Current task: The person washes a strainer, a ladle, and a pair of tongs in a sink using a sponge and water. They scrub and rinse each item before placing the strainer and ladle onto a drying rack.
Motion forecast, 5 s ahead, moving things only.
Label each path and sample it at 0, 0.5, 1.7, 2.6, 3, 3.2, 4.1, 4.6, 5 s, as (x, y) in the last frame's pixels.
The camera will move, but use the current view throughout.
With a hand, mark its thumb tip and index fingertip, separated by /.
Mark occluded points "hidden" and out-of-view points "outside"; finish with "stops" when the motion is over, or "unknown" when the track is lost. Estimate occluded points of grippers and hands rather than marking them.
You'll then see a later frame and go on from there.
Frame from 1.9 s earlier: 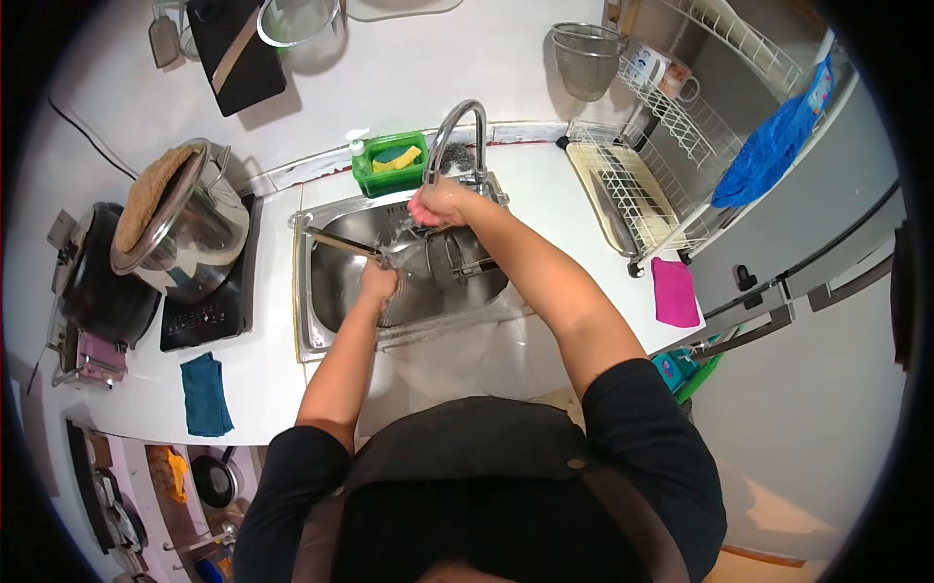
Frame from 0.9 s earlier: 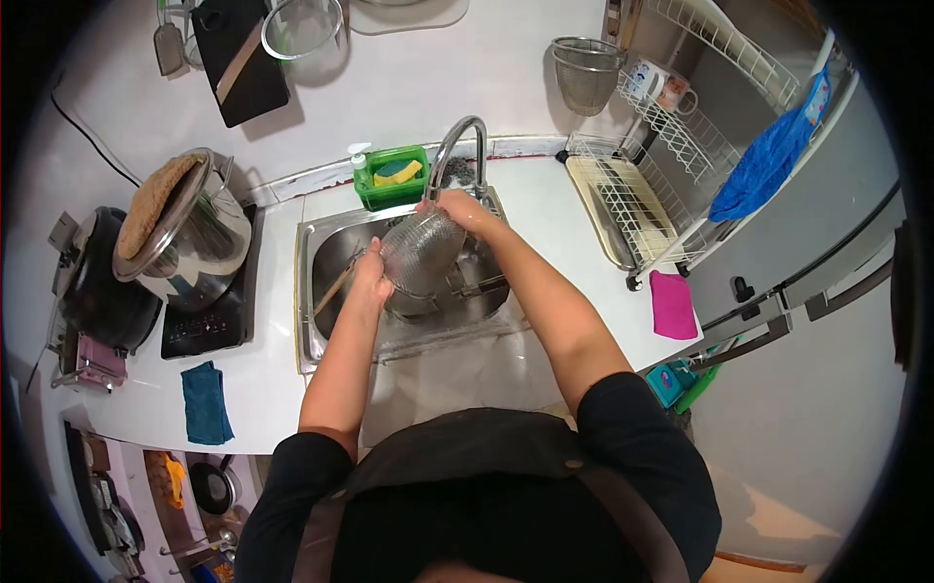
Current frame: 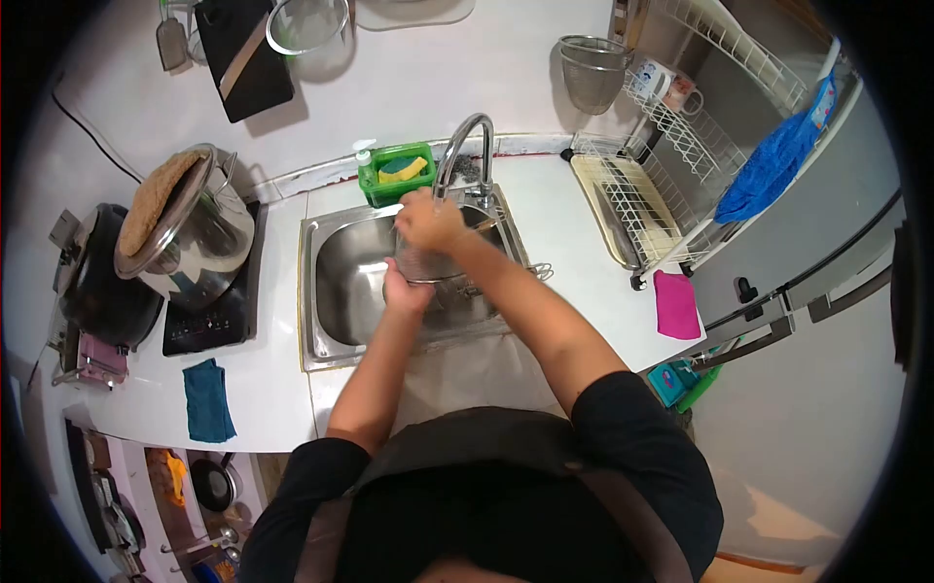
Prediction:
mesh noodle strainer with brown handle: (428, 254) (425, 259) (380, 248) (460, 15) (596, 64) stops
mesh noodle strainer with black hooked handle: (442, 299) (442, 299) (442, 299) (442, 299) (442, 299) (442, 299) (462, 282) (378, 321) (391, 314)
mesh noodle strainer with wooden handle: hidden hidden (412, 269) (412, 269) (412, 269) (412, 269) (395, 283) (362, 278) (362, 278)
left hand: (381, 251)/(416, 237) (397, 245)/(408, 243) (331, 236)/(349, 235) (366, 292)/(341, 270) (364, 304)/(344, 272) (364, 302)/(347, 271) (421, 280)/(419, 260) (429, 309)/(425, 296) (430, 295)/(415, 292)
right hand: (403, 223)/(408, 214) (419, 218)/(420, 220) (418, 187)/(434, 200) outside outside (630, 14)/(639, 21) (498, 252)/(485, 250) (450, 200)/(453, 201) (418, 227)/(416, 233)

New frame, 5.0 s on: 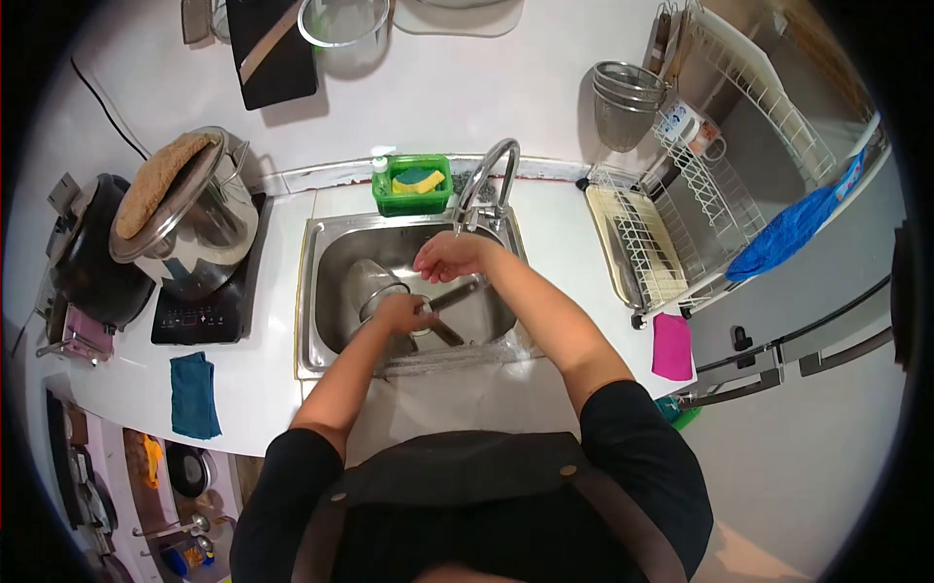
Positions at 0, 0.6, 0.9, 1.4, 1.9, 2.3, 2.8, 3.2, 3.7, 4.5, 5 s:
mesh noodle strainer with black hooked handle: (391, 329) (399, 325) (410, 323) (436, 292) (442, 288) (422, 278) (462, 266) (444, 268) (444, 274) (453, 261) (451, 313)
left hand: (433, 315)/(418, 309) (446, 277)/(435, 266) (431, 249)/(419, 249) (349, 223)/(370, 230) (406, 251)/(429, 260) (368, 247)/(406, 251) (417, 245)/(440, 246) (409, 273)/(429, 271) (415, 275)/(435, 268) (408, 252)/(433, 252) (432, 286)/(426, 282)
right hand: (430, 246)/(428, 251) (443, 225)/(436, 223) (436, 241)/(425, 238) (405, 279)/(418, 254) (431, 240)/(425, 245) (438, 244)/(430, 247) (468, 218)/(464, 220) (423, 210)/(425, 213) (424, 248)/(418, 232) (480, 200)/(475, 192) (441, 232)/(442, 225)

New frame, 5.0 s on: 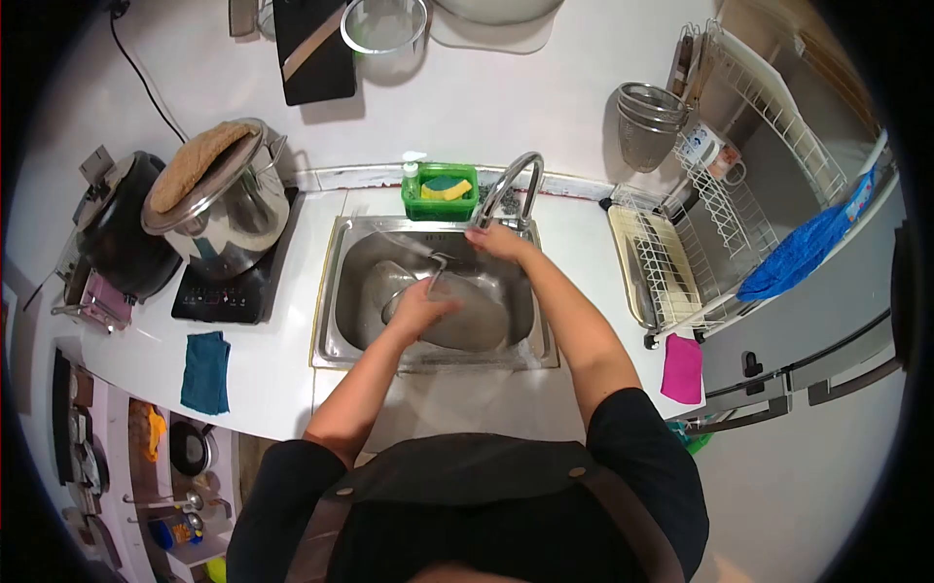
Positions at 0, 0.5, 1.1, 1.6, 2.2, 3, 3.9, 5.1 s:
mesh noodle strainer with black hooked handle: (467, 316) (425, 278) (478, 283) (477, 303) (688, 63) (651, 102) stops
mesh noodle strainer with wooden handle: (388, 289) (388, 289) (388, 289) (388, 289) (388, 289) (391, 284) (388, 281) (449, 282)
left hand: (451, 288)/(446, 284) (430, 311)/(435, 301) (415, 295)/(410, 272) (386, 288)/(386, 272) (395, 294)/(393, 277) (429, 304)/(431, 295) (381, 281)/(389, 273) (419, 264)/(438, 262)
right hand: (464, 238)/(466, 232) (461, 282)/(466, 274) (529, 225)/(546, 239) (517, 226)/(523, 243) unknown

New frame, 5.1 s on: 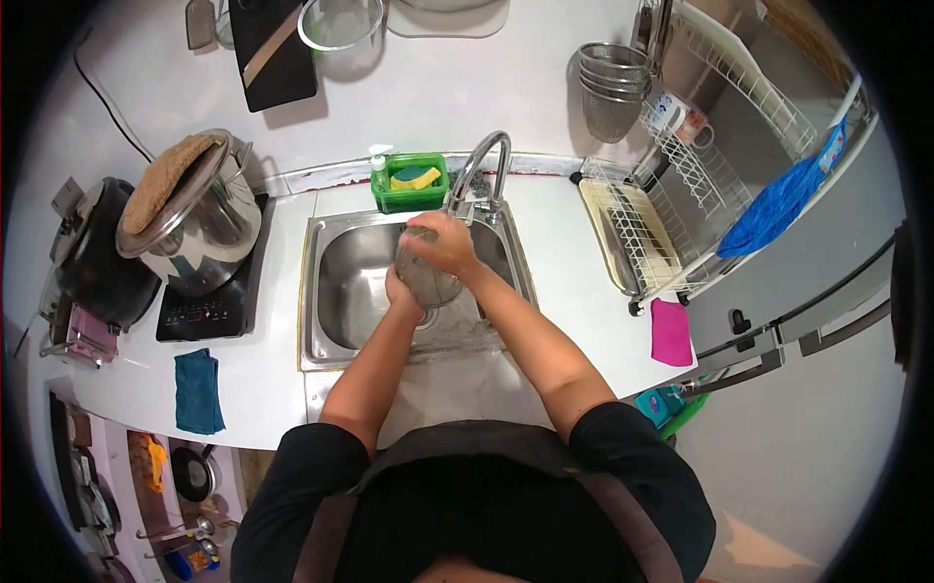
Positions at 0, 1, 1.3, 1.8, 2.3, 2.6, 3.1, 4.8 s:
mesh noodle strainer with wooden handle: (428, 267) (457, 246) (473, 257) (369, 242) (385, 308) (379, 286) (392, 292) (613, 42)
left hand: (396, 255)/(414, 252) (420, 239)/(433, 239) (439, 224)/(449, 226) (334, 250)/(353, 240) (393, 260)/(374, 264) (357, 305)/(351, 283) (354, 307)/(357, 305) (364, 329)/(343, 297)
right hand: (409, 236)/(412, 216) (435, 209)/(435, 203) (454, 223)/(444, 222) (473, 253)/(468, 237) (409, 239)/(397, 255) (453, 234)/(453, 236) (439, 269)/(439, 263) outside

